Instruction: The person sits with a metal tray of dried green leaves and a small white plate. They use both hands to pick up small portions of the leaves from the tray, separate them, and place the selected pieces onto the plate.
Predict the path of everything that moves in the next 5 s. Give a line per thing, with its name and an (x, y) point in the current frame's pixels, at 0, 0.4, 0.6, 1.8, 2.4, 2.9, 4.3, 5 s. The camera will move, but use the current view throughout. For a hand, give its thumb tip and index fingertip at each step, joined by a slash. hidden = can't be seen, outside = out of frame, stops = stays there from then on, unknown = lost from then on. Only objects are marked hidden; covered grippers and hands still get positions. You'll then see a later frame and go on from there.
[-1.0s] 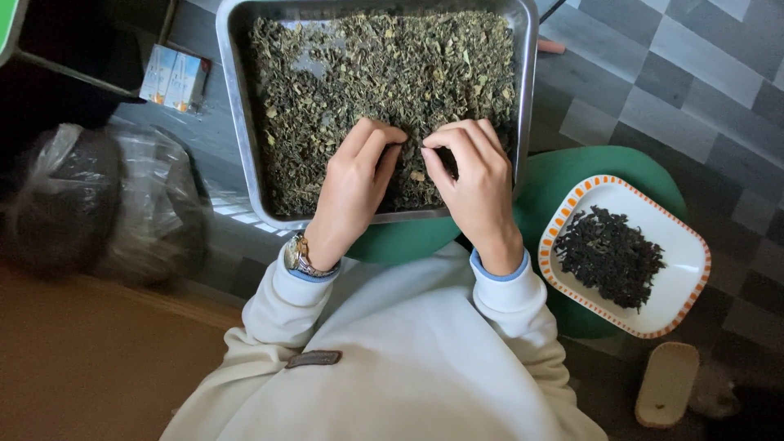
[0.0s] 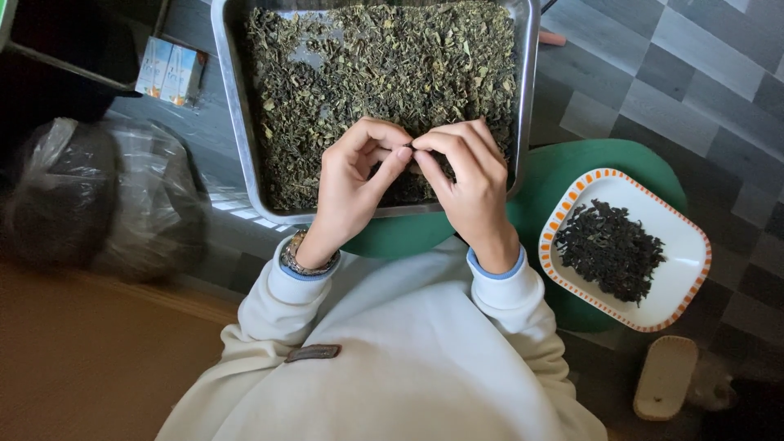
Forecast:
left hand: (404, 148)/(407, 143) (401, 145)/(404, 139) (401, 147)/(401, 138) (507, 240)/(502, 234) (433, 104)/(450, 80) (432, 79)/(433, 77) (444, 123)/(441, 118) (425, 133)/(423, 132)
right hand: (416, 142)/(415, 143) (421, 140)/(420, 139) (420, 144)/(420, 134) (535, 229)/(540, 228) (650, 256)/(660, 251) (650, 253)/(654, 250) (640, 252)/(643, 249) (496, 173)/(500, 166)

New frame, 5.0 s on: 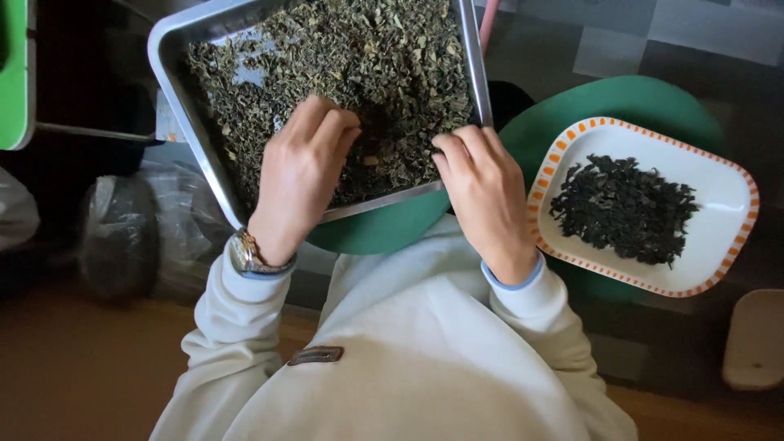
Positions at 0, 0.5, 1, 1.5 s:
left hand: (354, 128)/(350, 128) (383, 165)/(382, 163) (369, 159)/(369, 167) (374, 161)/(379, 157)
right hand: (439, 153)/(438, 145) (425, 142)/(426, 136) (424, 141)/(425, 139) (404, 147)/(401, 147)

